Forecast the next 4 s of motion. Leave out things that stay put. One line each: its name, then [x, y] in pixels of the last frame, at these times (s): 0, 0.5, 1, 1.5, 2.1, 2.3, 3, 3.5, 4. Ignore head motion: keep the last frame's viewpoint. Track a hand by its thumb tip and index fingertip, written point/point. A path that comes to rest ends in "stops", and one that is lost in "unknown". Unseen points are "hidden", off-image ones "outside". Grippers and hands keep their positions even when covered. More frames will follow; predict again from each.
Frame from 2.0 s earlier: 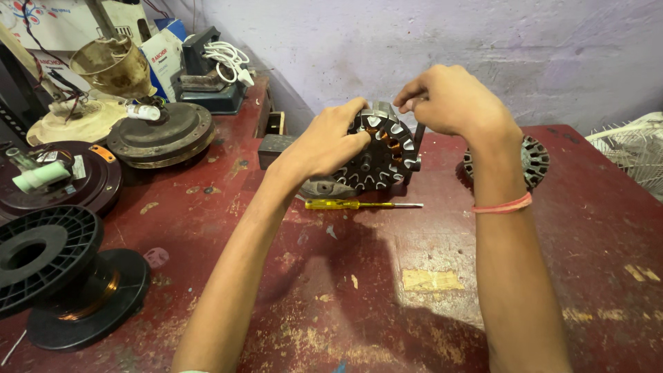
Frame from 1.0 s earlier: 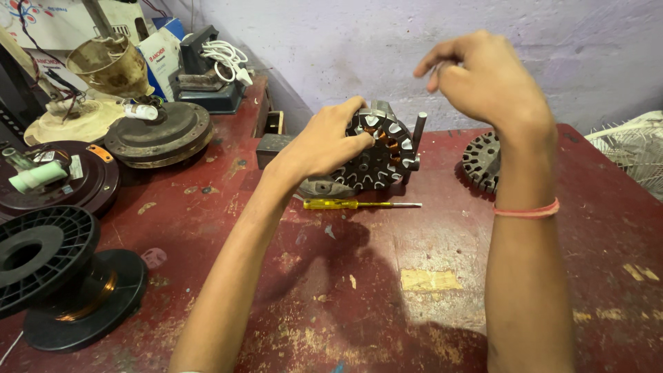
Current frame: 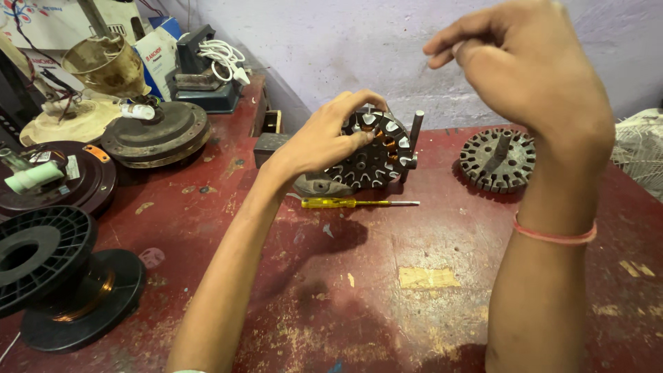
thin copper wire: [429, 75] [425, 72] [401, 122] [359, 168] [347, 144] [372, 105] [373, 87] [366, 96] [371, 106]
left hand: [375, 137]/[383, 106] [373, 137]/[378, 109] [366, 142]/[377, 108] [376, 152]/[378, 104] [363, 132]/[369, 118] [368, 119]/[369, 112] [365, 127]/[368, 89] [356, 120]/[364, 102] [368, 118]/[359, 105]
right hand: [472, 49]/[438, 46] [463, 42]/[429, 51] [426, 101]/[404, 122] [368, 174]/[375, 200] [351, 146]/[342, 159] [378, 100]/[374, 97] [382, 76]/[389, 66] [367, 88]/[382, 80] [382, 103]/[387, 93]

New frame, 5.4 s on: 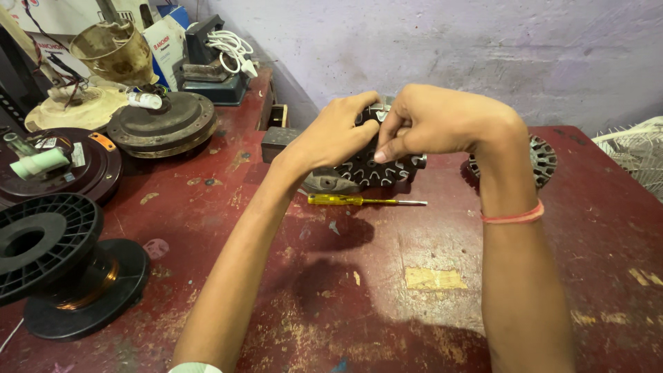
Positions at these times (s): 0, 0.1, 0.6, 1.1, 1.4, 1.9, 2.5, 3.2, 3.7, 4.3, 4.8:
thin copper wire: [378, 155] [376, 152] [357, 126] [375, 103] [377, 111] [381, 102] [378, 102] [403, 99] [412, 118] [413, 111] [385, 142]
left hand: [370, 122]/[374, 107] [382, 130]/[378, 103] [383, 131]/[391, 107] [377, 119]/[377, 108] [373, 109]/[370, 112] [376, 123]/[375, 109] [376, 118]/[370, 109] [374, 119]/[375, 112] [379, 126]/[376, 111] [382, 132]/[387, 104] [399, 154]/[380, 113]
right hand: [379, 160]/[386, 154] [381, 154]/[387, 152] [358, 126]/[363, 138] [376, 100]/[378, 104] [384, 110]/[385, 103] [385, 98]/[391, 85] [383, 100]/[391, 89] [410, 97]/[419, 82] [423, 117]/[422, 105] [430, 108]/[428, 98] [396, 143]/[396, 141]

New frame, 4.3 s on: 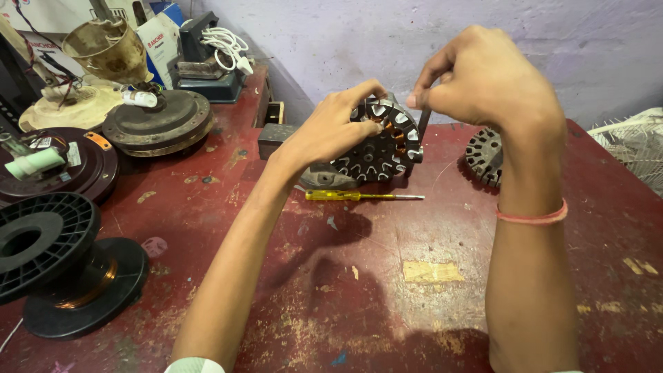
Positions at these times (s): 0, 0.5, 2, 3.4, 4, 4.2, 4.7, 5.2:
thin copper wire: [407, 105] [379, 135] [373, 98] [399, 92] [401, 94] [401, 105] [392, 128] [403, 105]
left hand: [377, 126]/[381, 98] [393, 147]/[374, 106] [362, 105]/[363, 97] [372, 117]/[375, 91] [377, 123]/[375, 94] [377, 125]/[375, 96] [379, 125]/[376, 95] [382, 113]/[380, 91]
right hand: [424, 101]/[422, 91] [391, 137]/[390, 135] [380, 92]/[384, 83] [410, 89]/[414, 81] [415, 86]/[414, 74] [411, 99]/[410, 88] [407, 124]/[401, 118] [421, 95]/[419, 88]

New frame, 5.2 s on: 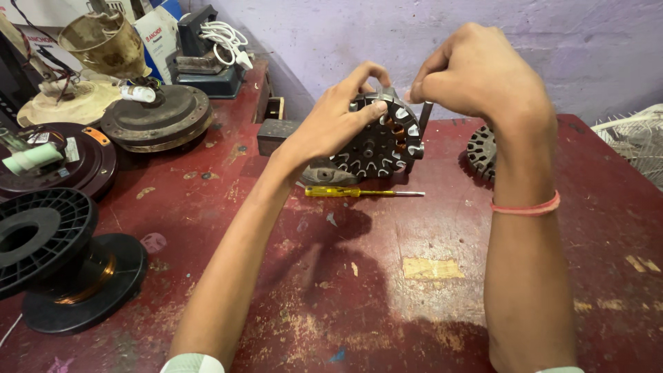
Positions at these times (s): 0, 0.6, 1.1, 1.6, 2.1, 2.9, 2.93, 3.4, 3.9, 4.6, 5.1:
thin copper wire: [405, 99] [406, 89] [392, 128] [381, 115] [377, 86] [375, 84] [377, 83] [394, 87] [393, 97] [391, 112] [365, 121]
left hand: [384, 107]/[381, 85] [384, 108]/[384, 94] [387, 113]/[388, 91] [387, 109]/[370, 92] [369, 104]/[370, 88] [371, 107]/[366, 83] [369, 109]/[366, 84] [364, 117]/[376, 91] [367, 116]/[377, 93] [372, 121]/[382, 96] [388, 137]/[382, 91]
right hand: [423, 89]/[421, 81] [420, 82]/[424, 71] [404, 122]/[398, 117] [393, 113]/[390, 107] [385, 81]/[387, 72] [380, 77]/[388, 69] [384, 76]/[391, 68] [405, 82]/[410, 72] [403, 95]/[411, 88] [407, 105]/[402, 101] [377, 118]/[373, 118]

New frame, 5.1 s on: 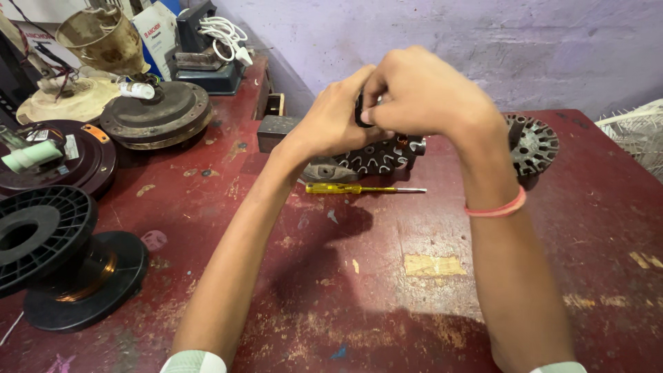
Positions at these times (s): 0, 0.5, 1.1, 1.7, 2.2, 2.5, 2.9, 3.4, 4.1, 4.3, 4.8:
thin copper wire: [366, 117] [362, 97] [366, 94] [362, 98] [357, 93] [362, 84] [374, 80] [370, 79] [388, 84] stops
left hand: [389, 133]/[383, 87] [381, 109]/[382, 77] [384, 117]/[385, 78] [392, 130]/[378, 87] [378, 107]/[382, 80] [366, 84]/[380, 78] [376, 107]/[378, 78] [378, 105]/[372, 83] [375, 121]/[379, 88] stops
right hand: [378, 114]/[374, 114] [369, 91]/[372, 88] [372, 88]/[372, 72] [374, 96]/[374, 84] [357, 89]/[359, 82] [369, 78]/[370, 74] [384, 71]/[384, 62] [375, 71]/[381, 60] [398, 82]/[401, 70] [395, 83]/[402, 72] [402, 86]/[405, 74]

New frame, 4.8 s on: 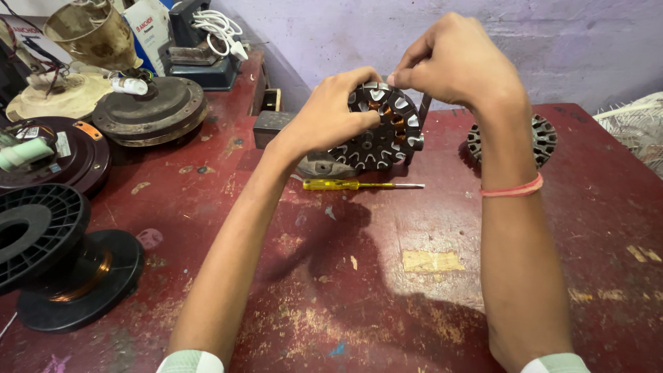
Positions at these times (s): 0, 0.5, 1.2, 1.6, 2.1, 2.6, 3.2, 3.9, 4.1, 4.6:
thin copper wire: [388, 82] [396, 84] [399, 85] [403, 92] [395, 98] [396, 97] [395, 94] [403, 96] [403, 97] [379, 119]
left hand: [375, 115]/[374, 90] [383, 106]/[379, 88] [383, 101]/[379, 87] [383, 100]/[380, 86] [379, 106]/[377, 88] [383, 102]/[378, 88] [384, 104]/[379, 92] [388, 107]/[382, 92] [386, 105]/[382, 87] [378, 123]/[380, 89]
right hand: [400, 79]/[403, 67] [407, 80]/[407, 70] [405, 84]/[404, 81] [408, 88]/[405, 84] [405, 96]/[405, 89] [402, 96]/[404, 88] [403, 92]/[404, 83] [413, 93]/[410, 83] [417, 94]/[410, 86] [392, 121]/[392, 111]

